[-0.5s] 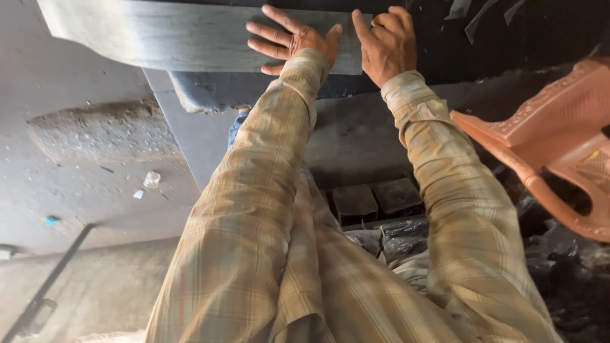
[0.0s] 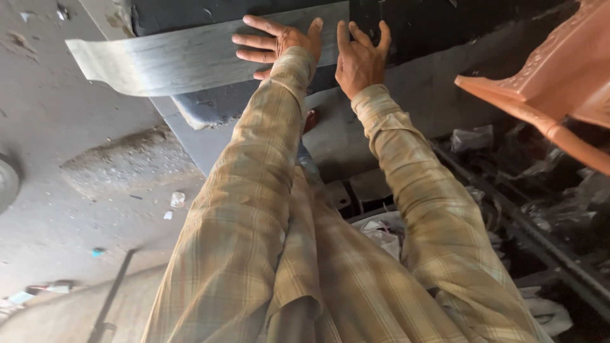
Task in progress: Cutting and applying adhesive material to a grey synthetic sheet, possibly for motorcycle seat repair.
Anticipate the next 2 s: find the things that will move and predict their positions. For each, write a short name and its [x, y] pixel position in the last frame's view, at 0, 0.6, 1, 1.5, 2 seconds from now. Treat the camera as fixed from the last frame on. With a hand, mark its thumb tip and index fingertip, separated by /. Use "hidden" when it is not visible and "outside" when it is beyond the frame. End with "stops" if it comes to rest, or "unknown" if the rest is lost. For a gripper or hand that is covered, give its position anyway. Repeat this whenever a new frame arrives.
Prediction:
utility blade with yellow handle: hidden hidden hidden [337, 86] [366, 15]
long grey synthetic strip: [212, 55] [212, 55] [212, 55] [212, 55] [206, 71]
left hand: [319, 48]/[257, 24] [308, 27]/[232, 27] [307, 30]/[233, 34] [302, 40]/[231, 46] [315, 63]/[248, 32]
right hand: [343, 50]/[340, 23] [328, 82]/[332, 59] [315, 97]/[327, 74] [332, 90]/[344, 75] [329, 73]/[329, 68]

